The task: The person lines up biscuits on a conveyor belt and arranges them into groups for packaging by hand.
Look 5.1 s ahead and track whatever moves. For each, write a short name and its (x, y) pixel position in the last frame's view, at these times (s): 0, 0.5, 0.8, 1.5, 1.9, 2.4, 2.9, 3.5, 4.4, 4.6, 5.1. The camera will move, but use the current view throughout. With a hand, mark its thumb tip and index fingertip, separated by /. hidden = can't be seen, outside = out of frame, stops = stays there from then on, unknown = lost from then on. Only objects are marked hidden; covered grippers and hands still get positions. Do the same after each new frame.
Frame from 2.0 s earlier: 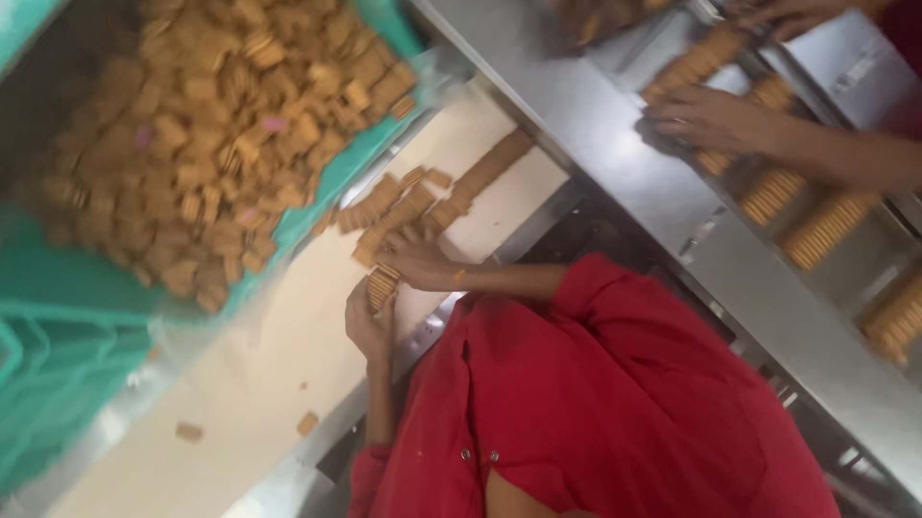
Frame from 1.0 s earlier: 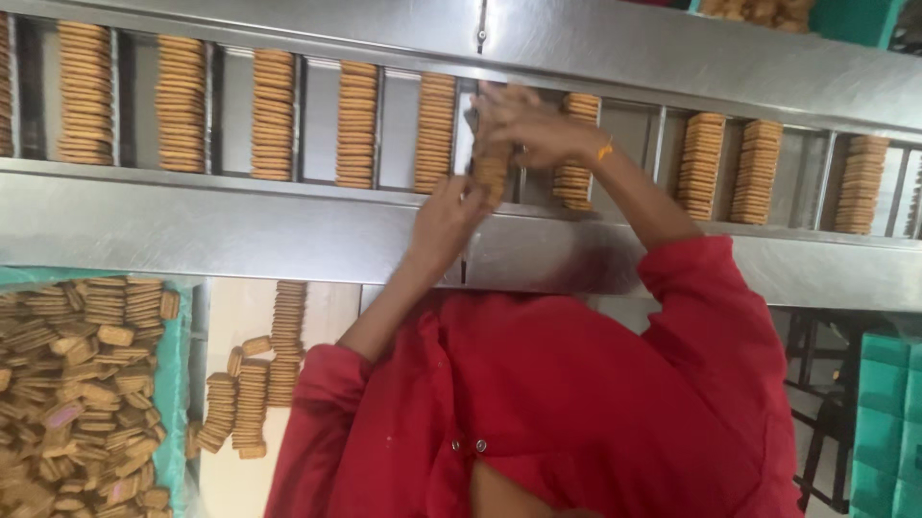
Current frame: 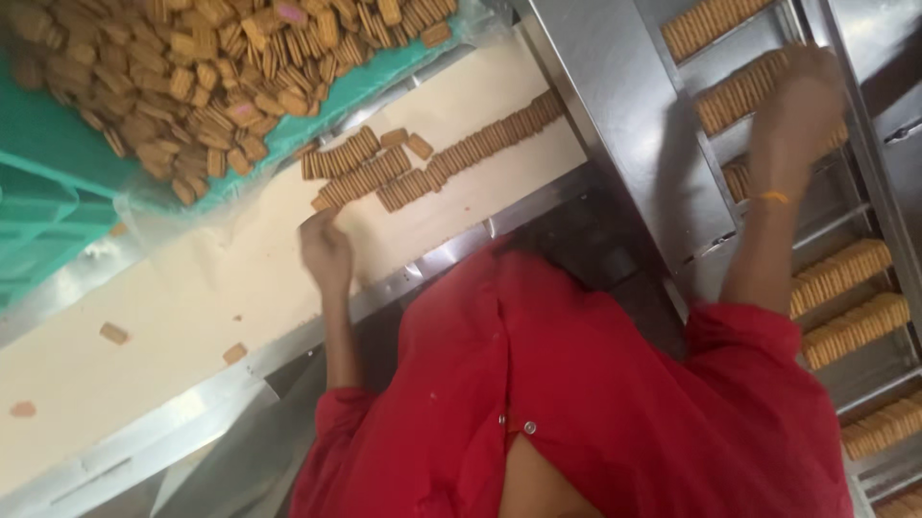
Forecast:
stack of brown biscuits: (426, 177) (441, 181) (437, 196) (676, 194) (735, 205) (810, 170) hidden hidden hidden hidden hidden
stack of brown biscuits: (363, 178) (363, 178) (363, 178) (363, 178) (363, 178) (363, 178) (348, 239) (341, 258) (796, 181) (808, 160) (812, 80)
left hand: (337, 223)/(333, 207) (404, 208)/(384, 183) (406, 207)/(391, 190) (717, 220)/(766, 191) (763, 250)/(774, 224) (516, 237)/(525, 227) (324, 273)/(299, 263) (344, 282)/(320, 260) (753, 211)/(773, 185) (753, 186)/(755, 173) (517, 220)/(516, 218)
right hand: (788, 89)/(778, 64) (466, 163)/(449, 144) (456, 201)/(431, 172) (748, 228)/(783, 189) (784, 244)/(798, 202) (711, 219)/(741, 178) (399, 237)/(394, 216) (362, 243)/(348, 230) (786, 206)/(805, 160) (845, 160)/(860, 129) (787, 76)/(803, 67)

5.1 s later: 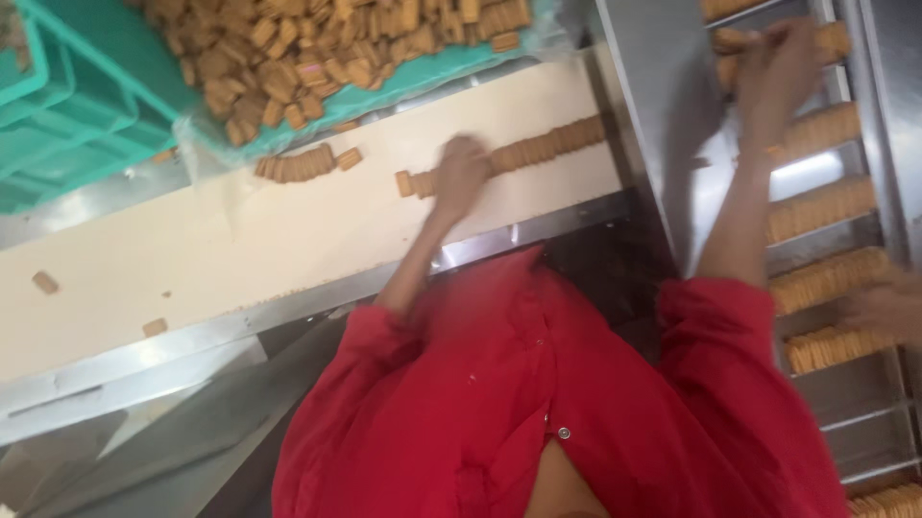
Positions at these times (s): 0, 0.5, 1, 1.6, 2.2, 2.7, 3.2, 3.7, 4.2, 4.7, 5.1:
stack of brown biscuits: (295, 165) (295, 165) (271, 215) (274, 257) (263, 248) (258, 247) (419, 138) (741, 181) (754, 133) hidden hidden
stack of brown biscuits: (435, 180) (435, 180) (435, 180) (435, 180) (435, 180) (435, 180) (435, 180) (435, 180) (435, 180) (435, 180) (341, 296)
left hand: (480, 163)/(480, 162) (233, 233)/(237, 220) (231, 247)/(205, 221) (256, 277)/(221, 257) (256, 277)/(205, 253) (259, 270)/(221, 251) (430, 178)/(410, 137) (722, 218)/(760, 187) (466, 246)/(456, 217) (288, 272)/(283, 275) (307, 326)/(291, 306)

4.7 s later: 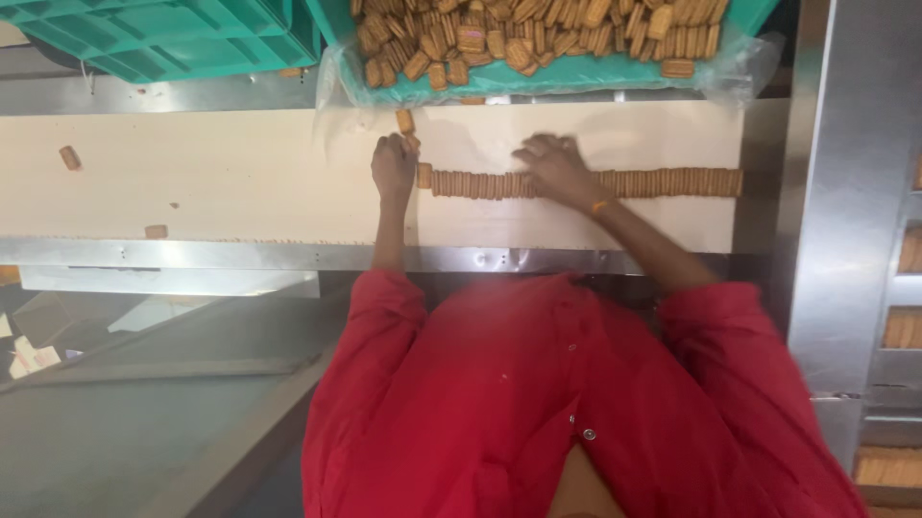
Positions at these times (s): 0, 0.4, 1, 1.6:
stack of brown biscuits: (471, 184) (449, 188) (424, 182) (422, 184)
left hand: (406, 146)/(400, 147) (410, 203)/(405, 176) (399, 206)/(388, 172) (407, 205)/(397, 172)
right hand: (531, 177)/(520, 151) (485, 204)/(483, 167) (466, 172)/(453, 145) (445, 186)/(438, 163)

